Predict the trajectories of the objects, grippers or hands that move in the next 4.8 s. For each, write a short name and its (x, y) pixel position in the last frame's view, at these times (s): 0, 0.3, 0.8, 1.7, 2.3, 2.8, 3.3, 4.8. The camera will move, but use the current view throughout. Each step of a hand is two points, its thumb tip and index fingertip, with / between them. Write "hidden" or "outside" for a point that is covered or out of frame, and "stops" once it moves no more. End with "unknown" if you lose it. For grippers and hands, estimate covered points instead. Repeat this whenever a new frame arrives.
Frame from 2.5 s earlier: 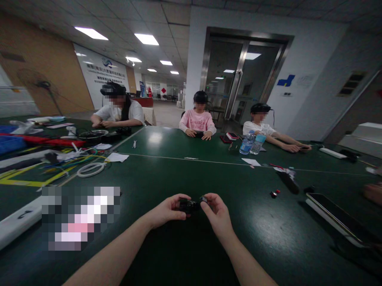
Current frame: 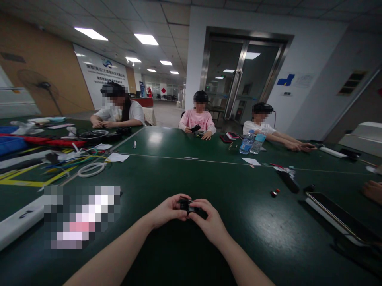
black plastic device cover: (199, 211) (199, 211) (199, 208) (198, 211) (197, 208) (198, 211) (198, 212) (213, 197)
right hand: (192, 214)/(189, 206) (193, 214)/(189, 203) (194, 212)/(191, 203) (195, 216)/(190, 205) (196, 216)/(193, 205) (195, 220)/(192, 208) (192, 219)/(191, 210) (214, 199)/(214, 193)

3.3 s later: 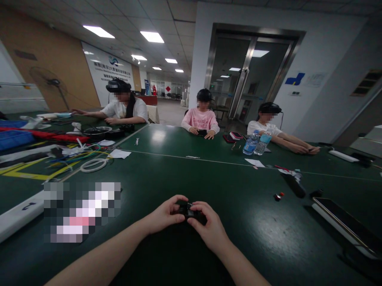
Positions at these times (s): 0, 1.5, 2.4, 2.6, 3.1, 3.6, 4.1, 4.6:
black plastic device cover: (196, 213) (213, 198) (206, 204) (199, 210) (197, 215) (195, 214) (200, 214) (198, 212)
right hand: (191, 220)/(190, 211) (214, 201)/(215, 194) (203, 209)/(204, 202) (196, 215)/(195, 207) (190, 219)/(189, 211) (194, 219)/(189, 209) (195, 220)/(192, 205) (196, 218)/(193, 208)

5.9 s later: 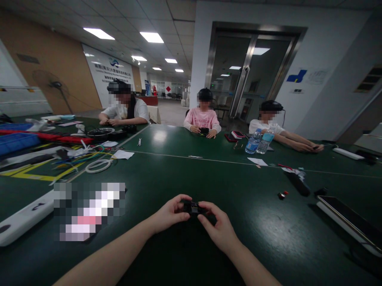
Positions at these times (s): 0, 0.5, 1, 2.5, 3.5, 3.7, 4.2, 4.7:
black plastic device cover: (202, 211) (202, 211) (202, 211) (201, 210) (220, 197) (219, 197) (212, 201) (202, 212)
right hand: (201, 217)/(198, 205) (200, 217)/(198, 206) (200, 218)/(197, 207) (201, 214)/(200, 208) (222, 200)/(221, 192) (221, 200)/(220, 192) (210, 204)/(211, 197) (197, 216)/(194, 208)

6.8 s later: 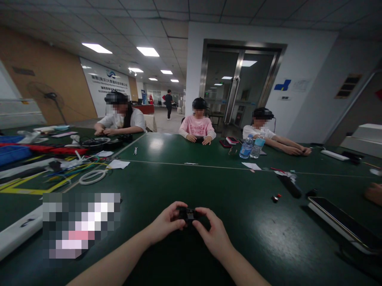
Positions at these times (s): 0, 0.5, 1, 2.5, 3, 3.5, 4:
black plastic device cover: (198, 215) (198, 216) (198, 216) (207, 208) (215, 203) (216, 202) (213, 207)
right hand: (197, 222)/(195, 211) (196, 222)/(195, 211) (196, 222)/(194, 211) (206, 212)/(206, 203) (214, 206)/(215, 197) (216, 206)/(217, 197) (210, 209)/(210, 202)

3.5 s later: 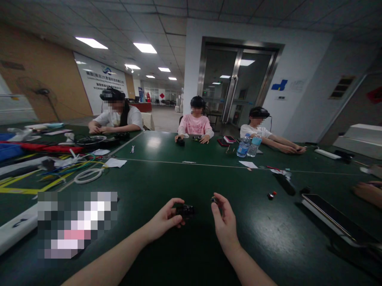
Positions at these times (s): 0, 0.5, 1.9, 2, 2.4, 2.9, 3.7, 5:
black plastic device cover: (214, 199) (211, 204) (196, 221) (197, 221) (197, 222) (198, 217) stops
left hand: (182, 217)/(184, 203) (182, 218)/(184, 204) (185, 223)/(188, 208) (185, 225)/(187, 209) (186, 225)/(188, 210) (183, 218)/(185, 206) stops
right hand: (214, 203)/(214, 194) (208, 206)/(208, 199) (191, 225)/(187, 217) (190, 227)/(187, 218) (190, 227)/(187, 217) (193, 222)/(191, 208) (193, 222)/(192, 208) (194, 222)/(189, 213)

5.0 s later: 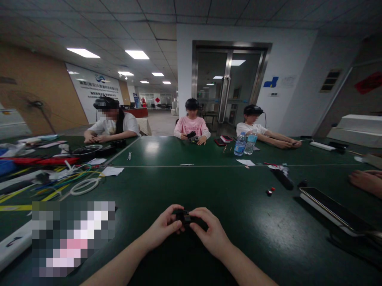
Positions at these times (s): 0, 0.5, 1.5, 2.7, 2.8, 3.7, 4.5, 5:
left hand: (182, 222)/(184, 210) (183, 224)/(184, 207) (184, 227)/(186, 213) (177, 205)/(194, 208) (176, 204)/(193, 207) (180, 203)/(193, 208) stops
right hand: (193, 225)/(188, 216) (194, 226)/(190, 210) (194, 227)/(192, 210) (193, 223)/(192, 208) (193, 224)/(191, 209) (190, 229)/(186, 219) (190, 229)/(186, 220) (195, 218)/(193, 211)

